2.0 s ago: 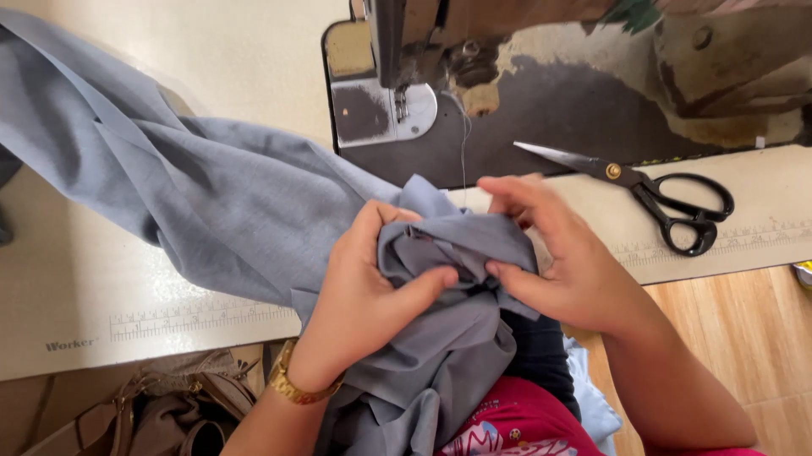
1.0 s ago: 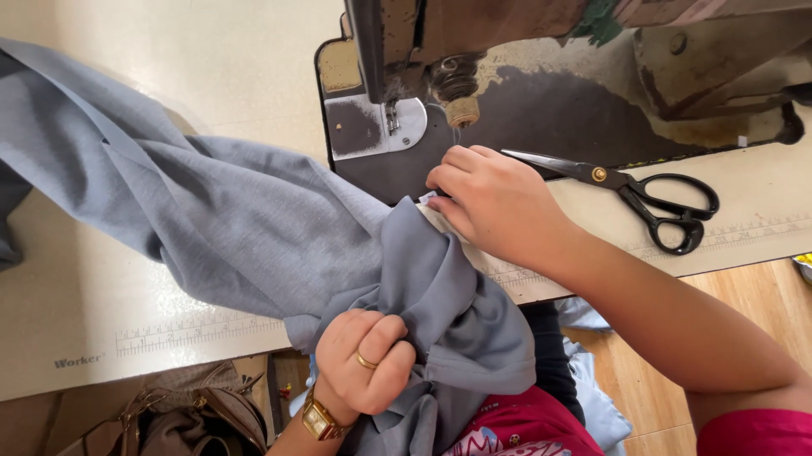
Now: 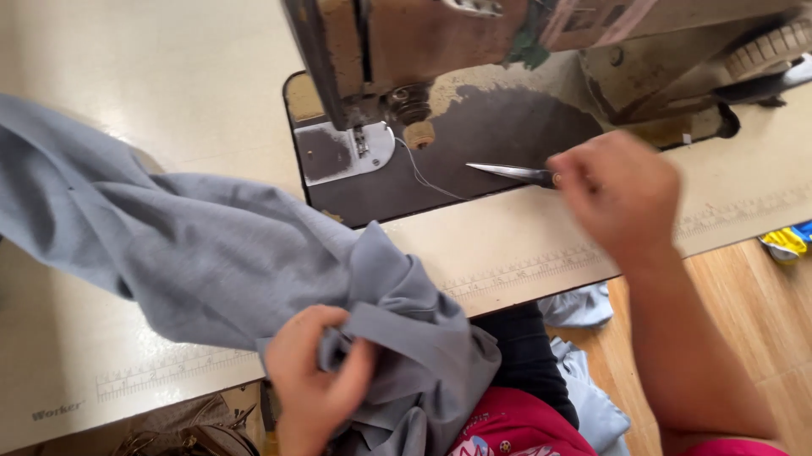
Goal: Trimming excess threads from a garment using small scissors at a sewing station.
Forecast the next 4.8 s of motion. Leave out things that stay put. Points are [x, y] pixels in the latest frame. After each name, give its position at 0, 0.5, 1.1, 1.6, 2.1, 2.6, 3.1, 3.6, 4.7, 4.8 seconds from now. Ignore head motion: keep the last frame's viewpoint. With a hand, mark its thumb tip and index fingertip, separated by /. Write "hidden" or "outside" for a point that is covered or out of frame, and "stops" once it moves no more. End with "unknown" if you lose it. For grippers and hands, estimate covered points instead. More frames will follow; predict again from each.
grey-blue garment: [254, 266] [232, 242] [206, 235] [212, 246] [218, 244] [227, 242] [226, 243] [226, 244] [237, 249] [232, 250]
black-handled scissors: [543, 177] [543, 177] [543, 177] [543, 177] [543, 177] [543, 177] [543, 177] [543, 177] [608, 306] [605, 306]
small white label tag: [517, 175] [658, 123] stops
left hand: [366, 327]/[352, 326] [338, 273]/[329, 283] [339, 268]/[338, 262] [397, 276]/[390, 285] [397, 273]/[405, 277] [401, 273]/[406, 278] [403, 289]/[405, 278] [408, 283]/[405, 295] [392, 255]/[398, 263] [387, 259]/[394, 260]
right hand: [560, 152]/[569, 170] [566, 168]/[544, 154] [426, 290]/[390, 200] [407, 287]/[411, 285] [424, 241]/[423, 278] [432, 267]/[429, 265] [431, 252]/[419, 259] [430, 255]/[436, 272] [465, 300]/[415, 264] [464, 286]/[411, 253]

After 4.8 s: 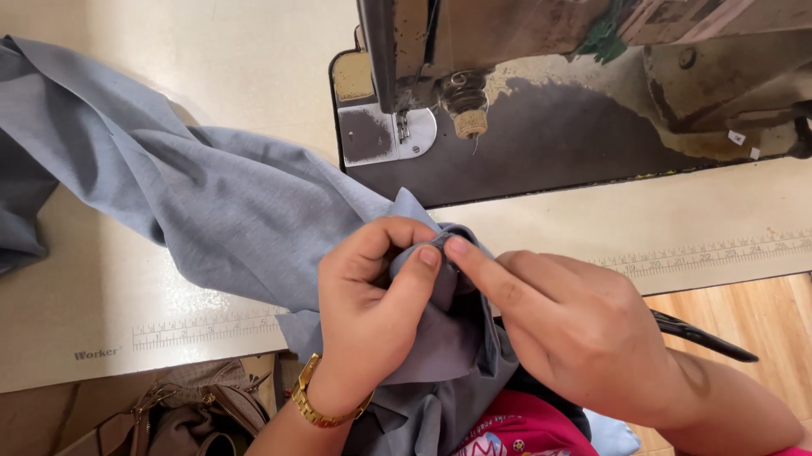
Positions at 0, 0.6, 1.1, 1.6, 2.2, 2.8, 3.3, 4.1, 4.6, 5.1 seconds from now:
black-handled scissors: [669, 324] [672, 318] [689, 301] [643, 258] [540, 254] [655, 260] [670, 304] [662, 306] [665, 309] [647, 294]
left hand: [428, 248]/[435, 249] [442, 258]/[442, 268] [441, 253]/[441, 270] [487, 304]/[450, 297] [461, 295]/[456, 299] [431, 295]/[426, 289] [428, 277]/[427, 281] [436, 273]/[439, 276] [437, 268]/[443, 273] [448, 282]/[453, 274]
right hand: [507, 285]/[456, 244] [504, 277]/[462, 234] [508, 260]/[461, 223] [488, 299]/[495, 300] [498, 255]/[495, 260] [514, 313]/[491, 280] [516, 300]/[461, 261] [497, 309]/[459, 258] [500, 301]/[458, 251] [473, 292]/[481, 262]

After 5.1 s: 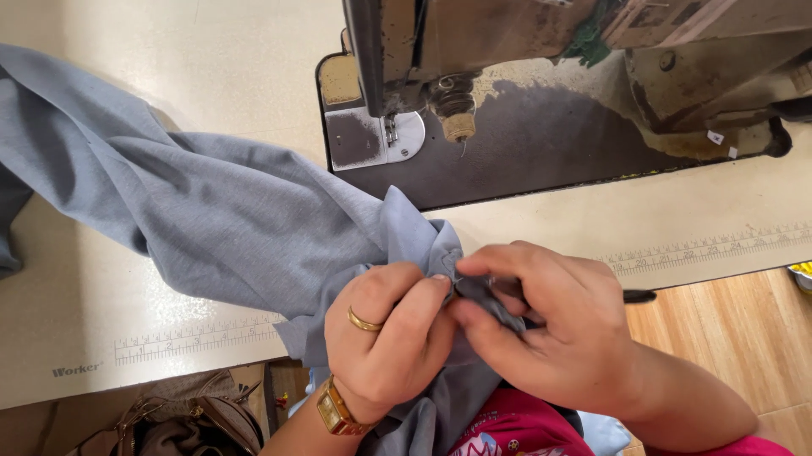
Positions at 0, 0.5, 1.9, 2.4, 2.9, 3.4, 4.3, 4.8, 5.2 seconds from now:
grey-blue garment: [269, 228] [272, 233] [269, 233] [273, 243] [261, 242] stops
black-handled scissors: [632, 296] [519, 296] [567, 316] [617, 252] [533, 292] [535, 309] [620, 267] [527, 273] [534, 274]
left hand: [437, 289]/[442, 281] [458, 308]/[453, 309] [443, 305]/[431, 298] [465, 314]/[454, 311] [418, 294]/[422, 281] [430, 304]/[443, 295] [435, 299]/[430, 308] [441, 310]/[438, 314] [432, 291]/[431, 287]
right hand: [462, 298]/[469, 268] [493, 296]/[488, 298] [514, 284]/[476, 245] [506, 289]/[493, 312] [547, 291]/[459, 257] [484, 319]/[464, 303] [473, 299]/[455, 286] [483, 279]/[479, 291] [468, 277]/[474, 269]

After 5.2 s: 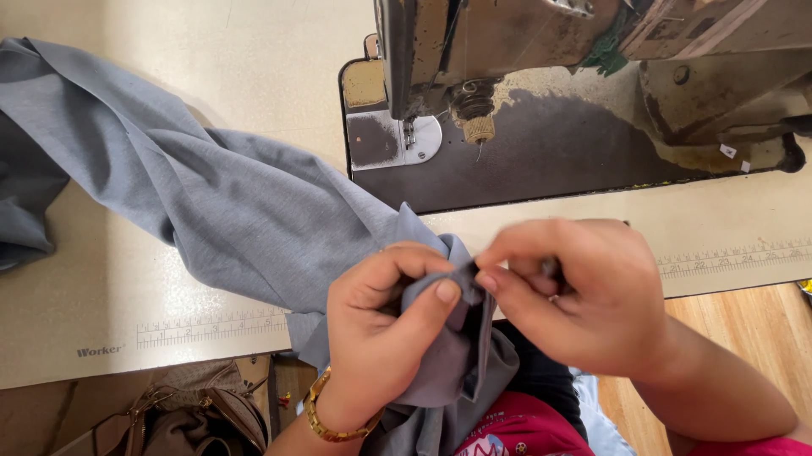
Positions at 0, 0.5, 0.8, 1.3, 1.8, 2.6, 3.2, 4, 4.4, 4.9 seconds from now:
black-handled scissors: [549, 267] [546, 277] [549, 274] [560, 304] [565, 317] [708, 334] [725, 324] [741, 317] [543, 285] [553, 270]
left hand: [449, 282]/[448, 279] [459, 296]/[461, 302] [466, 304]/[458, 301] [462, 300]/[454, 299] [469, 326]/[472, 312] [478, 283]/[471, 281] [485, 295]/[476, 282] [478, 307]/[474, 288] [454, 312]/[467, 301] [473, 303]/[466, 288]
right hand: [485, 270]/[491, 261] [491, 274]/[486, 283] [485, 283]/[479, 288] [496, 283]/[487, 285] [506, 288]/[507, 296] [553, 312]/[501, 285] [543, 276]/[488, 251] [546, 284]/[523, 240] [499, 298]/[511, 307] [501, 283]/[503, 286]

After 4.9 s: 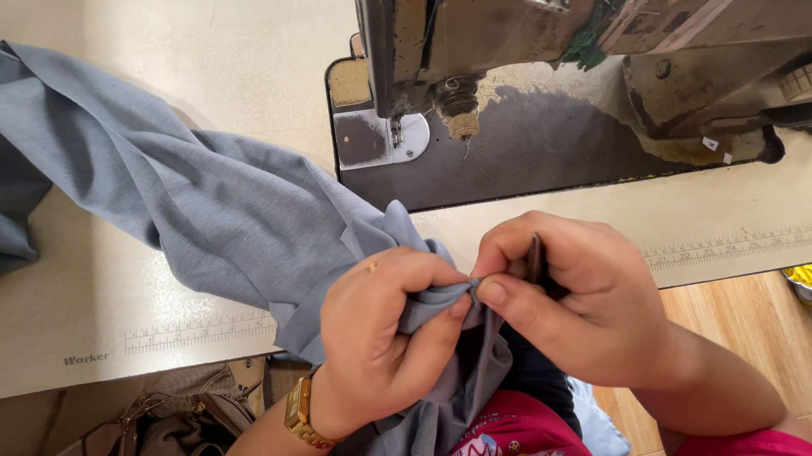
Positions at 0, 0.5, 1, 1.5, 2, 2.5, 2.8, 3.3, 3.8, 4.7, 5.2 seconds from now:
black-handled scissors: [538, 263] [704, 312] [721, 322] [702, 325] [686, 294] [521, 265] [505, 232] [703, 315] [709, 325] [518, 285] [514, 241]
left hand: [459, 299]/[452, 284] [464, 312]/[466, 306] [472, 324]/[474, 318] [465, 322]/[470, 315] [444, 323]/[445, 295] [444, 294]/[442, 287] [414, 278]/[416, 274] [426, 304]/[438, 280] [440, 322]/[447, 307] [435, 289]/[442, 291] [430, 280]/[437, 274]
right hand: [487, 278]/[489, 280] [533, 313]/[483, 288] [523, 315]/[481, 283] [519, 306]/[477, 267] [519, 280]/[466, 255] [469, 275]/[466, 284] [489, 252]/[443, 244] [526, 281]/[467, 259] [519, 296]/[463, 265] [476, 286]/[473, 290] [468, 272]/[463, 269]

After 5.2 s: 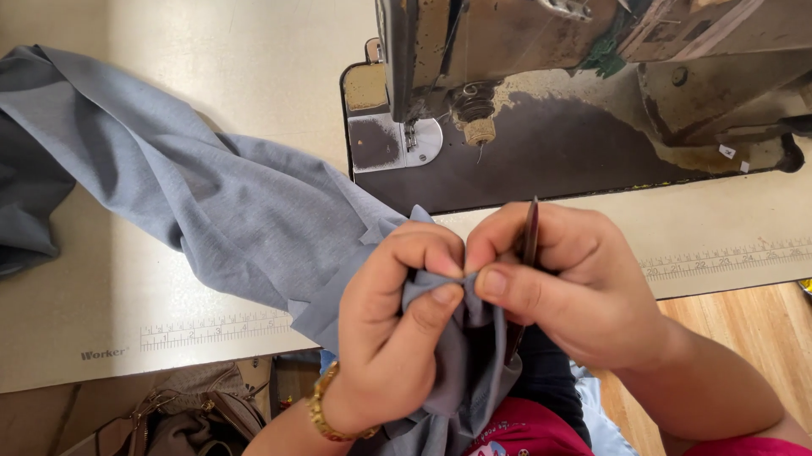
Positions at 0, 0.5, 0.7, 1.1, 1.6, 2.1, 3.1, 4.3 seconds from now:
grey-blue garment: [292, 232] [292, 236] [286, 241] [245, 249] [221, 258] [202, 252] [279, 251] [262, 233]
black-handled scissors: [529, 247] [512, 269] [488, 281] [451, 274] [437, 335] [479, 268] [571, 169] [571, 169]
left hand: [446, 284]/[453, 278] [445, 280]/[448, 283] [456, 308]/[445, 326] [398, 309]/[383, 339] [379, 356]/[365, 390] [298, 323]/[313, 310] [414, 258]/[402, 258] [409, 255]/[407, 258]
right hand: [483, 276]/[477, 274] [465, 284]/[471, 288] [471, 305]/[467, 306] [406, 316]/[442, 326] [371, 394]/[425, 368] [405, 321]/[422, 285] [435, 245]/[430, 198] [412, 243]/[411, 250]

